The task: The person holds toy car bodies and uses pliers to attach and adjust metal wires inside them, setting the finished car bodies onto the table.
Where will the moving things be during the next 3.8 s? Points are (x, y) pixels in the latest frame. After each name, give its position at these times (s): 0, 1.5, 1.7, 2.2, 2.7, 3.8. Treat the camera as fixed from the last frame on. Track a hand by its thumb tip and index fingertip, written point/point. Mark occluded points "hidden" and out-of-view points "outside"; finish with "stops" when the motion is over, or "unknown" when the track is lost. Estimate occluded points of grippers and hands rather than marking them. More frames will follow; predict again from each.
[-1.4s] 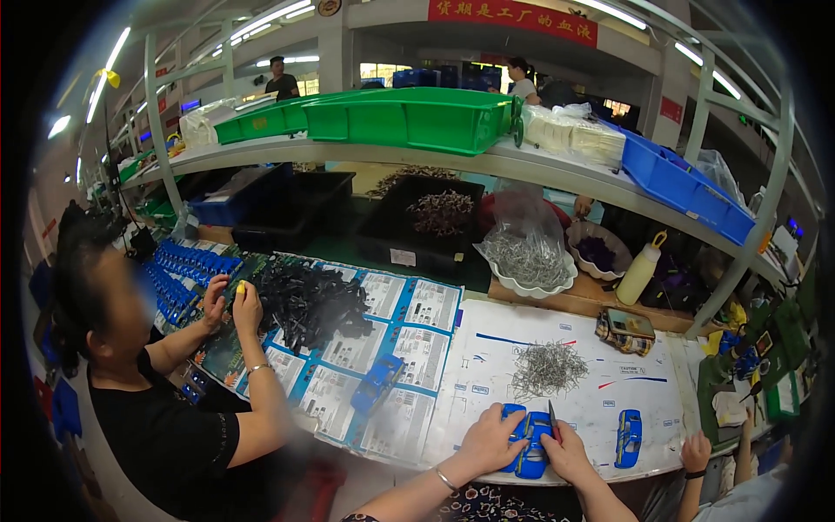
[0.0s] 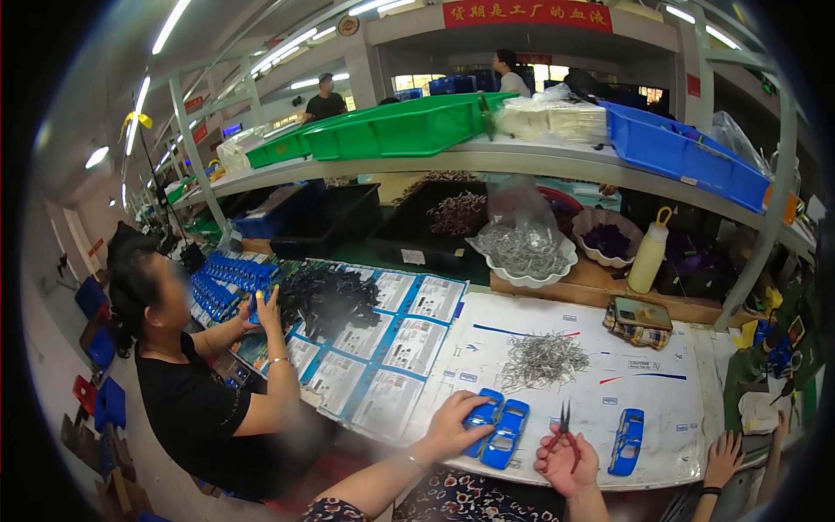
blue toy car body: (481, 420) (456, 405) (452, 399) (451, 405) (448, 403) (509, 394)
red-handled pliers: (564, 432) (553, 442) (557, 432) (569, 401) (579, 410) (543, 421)
left hand: (490, 429)/(487, 401) (445, 403)/(460, 390) (445, 400)/(459, 391) (450, 416)/(460, 399) (443, 411)/(458, 397) (505, 400)/(517, 380)
right hand: (580, 432)/(554, 427) (565, 452)/(541, 442) (561, 440)/(547, 433) (567, 414)/(577, 410) (580, 422)/(584, 419) (566, 431)/(561, 418)

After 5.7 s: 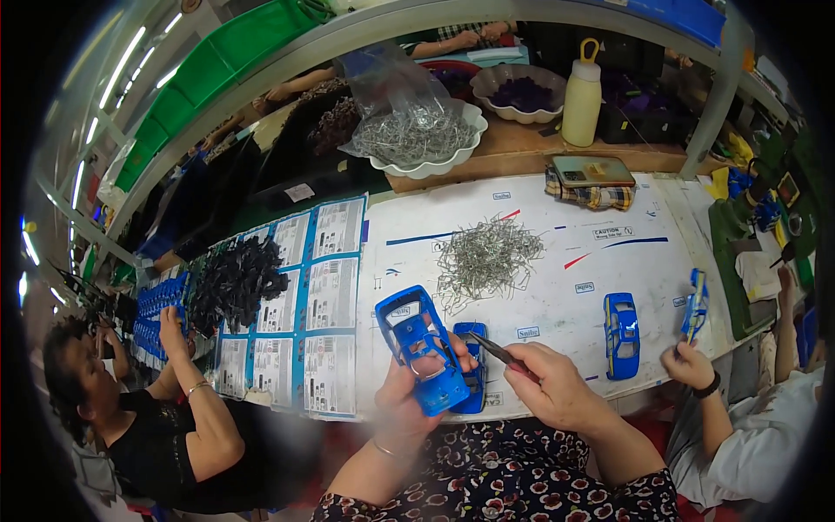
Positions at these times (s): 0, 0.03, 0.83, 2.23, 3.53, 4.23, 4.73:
blue toy car body: (421, 350) (421, 350) (410, 342) (392, 361) (401, 359) (421, 355) (400, 342)
red-handled pliers: (504, 355) (503, 355) (510, 359) (473, 380) (467, 373) stops
left hand: (416, 365)/(434, 321) (421, 366)/(436, 322) (406, 373)/(411, 311) (430, 391)/(384, 321) (430, 375)/(403, 329) (436, 381)/(438, 342) (425, 371)/(414, 330)
right hand: (508, 378)/(505, 358) (509, 377)/(506, 358) (515, 378)/(513, 362) (487, 401)/(487, 377) (494, 393)/(487, 373) (501, 389)/(499, 371) (489, 395)/(486, 374)

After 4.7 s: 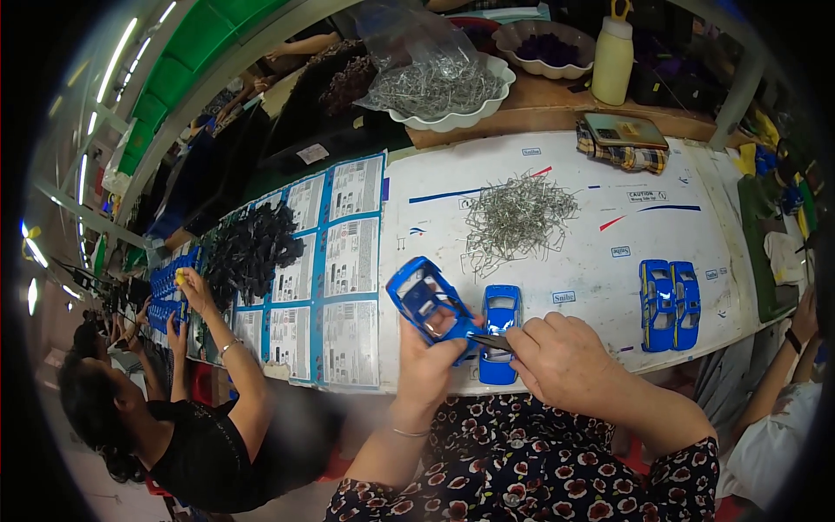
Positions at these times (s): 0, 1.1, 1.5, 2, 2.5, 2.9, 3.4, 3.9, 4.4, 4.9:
blue toy car body: (433, 308) (319, 296) stops
blue toy car body: (500, 333) (500, 333) (500, 333) (500, 333) (500, 333) (502, 332) (462, 308) (443, 312) (436, 336) (431, 343)
red-handled pliers: (500, 343) (531, 336) (515, 337) (517, 343) (521, 342) (561, 322) (554, 334) (519, 350) (513, 348) (510, 352)
small bent metal wire: hidden hidden (468, 324) (477, 331) (486, 331) (533, 294) (524, 309) (486, 331) (481, 329) (476, 336)
left hand: (455, 339)/(443, 294) (409, 301)/(403, 302) (463, 329)/(452, 320) (476, 344)/(457, 333) (484, 340)/(462, 333) (521, 345)/(499, 297) (441, 312)/(457, 280) (433, 340)/(424, 273) (469, 368)/(401, 285) (469, 365)/(395, 295)
right hand: (523, 366)/(521, 342) (541, 361)/(542, 335) (525, 366)/(525, 326) (530, 369)/(531, 335) (535, 363)/(534, 336) (564, 343)/(566, 321) (555, 357)/(559, 337) (526, 375)/(531, 354) (520, 375)/(526, 351) (519, 379)/(526, 355)

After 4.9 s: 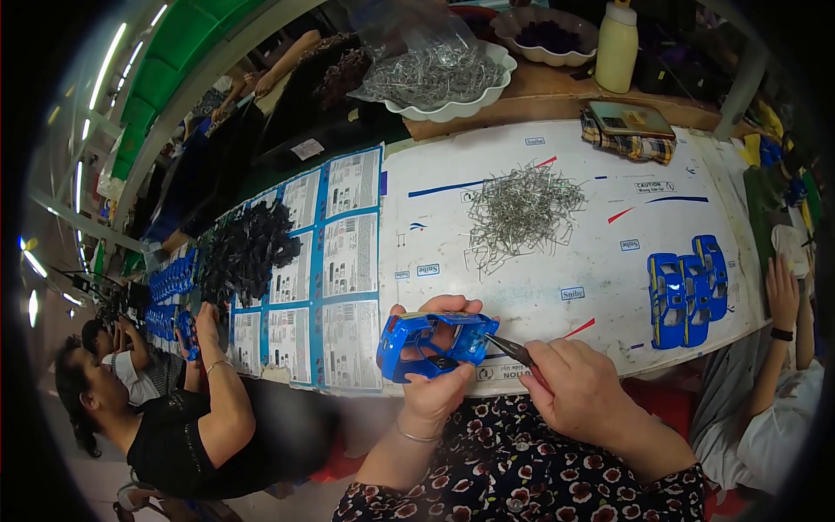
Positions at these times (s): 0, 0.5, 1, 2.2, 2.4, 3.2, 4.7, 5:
blue toy car body: (436, 345) (444, 350) (438, 349) (443, 325) (441, 326) (448, 316) (453, 321) (456, 319)
red-handled pliers: (518, 352) (520, 350) (516, 354) (513, 349) (514, 350) (506, 337) stops
left hand: (475, 366)/(397, 295) (483, 370)/(407, 309) (477, 365)/(405, 302) (465, 337)/(445, 296) (462, 336)/(457, 304) (464, 329)/(460, 300) (469, 343)/(465, 303) (472, 341)/(467, 300)
right hand: (528, 380)/(535, 355) (529, 375)/(537, 356) (529, 381)/(535, 361) (524, 374)/(535, 360) (525, 375)/(536, 362) (540, 354)/(536, 342) stops

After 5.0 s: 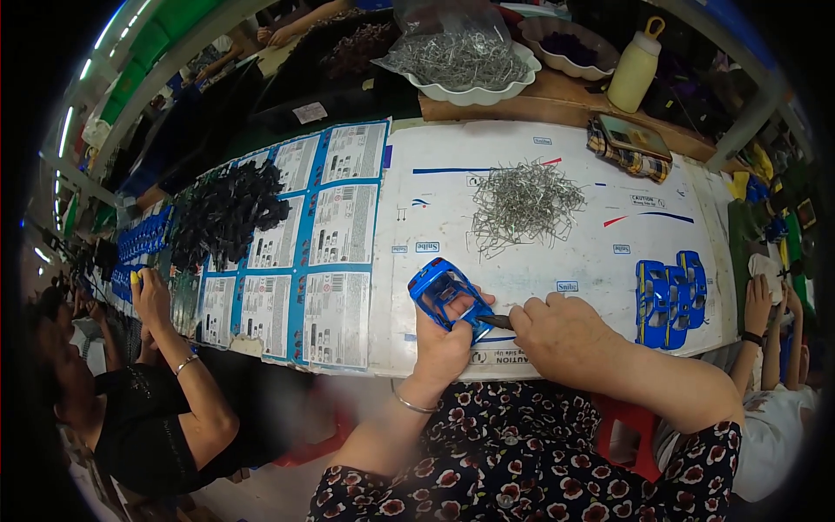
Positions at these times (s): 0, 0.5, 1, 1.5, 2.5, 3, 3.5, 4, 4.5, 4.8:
blue toy car body: (450, 300) (450, 291) (452, 286) (454, 286) (475, 293) (472, 293) (466, 294) (464, 297) stops
red-handled pliers: (501, 321) (511, 326) (531, 329) (525, 328) (518, 333) (513, 333) (518, 340) (514, 344) (505, 338) (504, 339)
left hand: (462, 325)/(462, 283) (467, 321)/(454, 273) (447, 293)/(451, 267) (458, 297)/(453, 264) (476, 332)/(451, 264) (468, 330)/(445, 260) stops
right hand: (529, 342)/(530, 326) (526, 351)/(533, 329) (540, 354)/(551, 336) (535, 353)/(544, 337) (523, 353)/(534, 345) (534, 354)/(539, 339) (526, 362)/(538, 352) (521, 365)/(532, 355) (532, 362)/(530, 348) (534, 365)/(533, 352)

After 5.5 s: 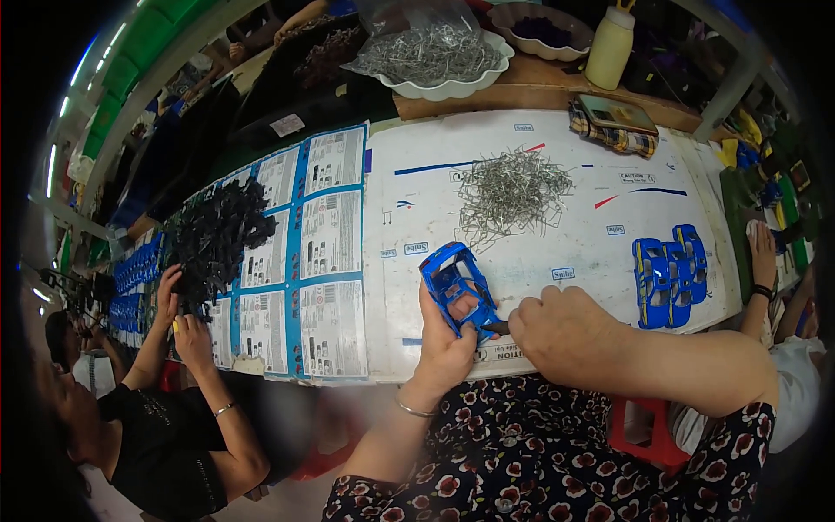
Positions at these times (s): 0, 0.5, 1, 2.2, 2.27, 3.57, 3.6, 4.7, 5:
blue toy car body: (461, 292) (468, 293) (475, 294) (452, 284) (445, 285) (285, 310) stops
red-handled pliers: (501, 328) (515, 335) (515, 336) (503, 325) (506, 327) (462, 506) (465, 510) (429, 505) (441, 494)
left hand: (469, 327)/(437, 262) (466, 327)/(439, 268) (469, 330)/(435, 264) (472, 328)/(435, 260) (466, 325)/(429, 262) (624, 387)/(629, 384) (624, 388)/(629, 385) (642, 384)/(640, 378) (624, 385)/(624, 389)
right hand: (532, 345)/(538, 331) (522, 348)/(533, 349) (530, 350)/(535, 355) (530, 348)/(535, 331) (528, 352)/(534, 332) outside/(432, 502) outside/(436, 506) outside (471, 514)/(430, 516)

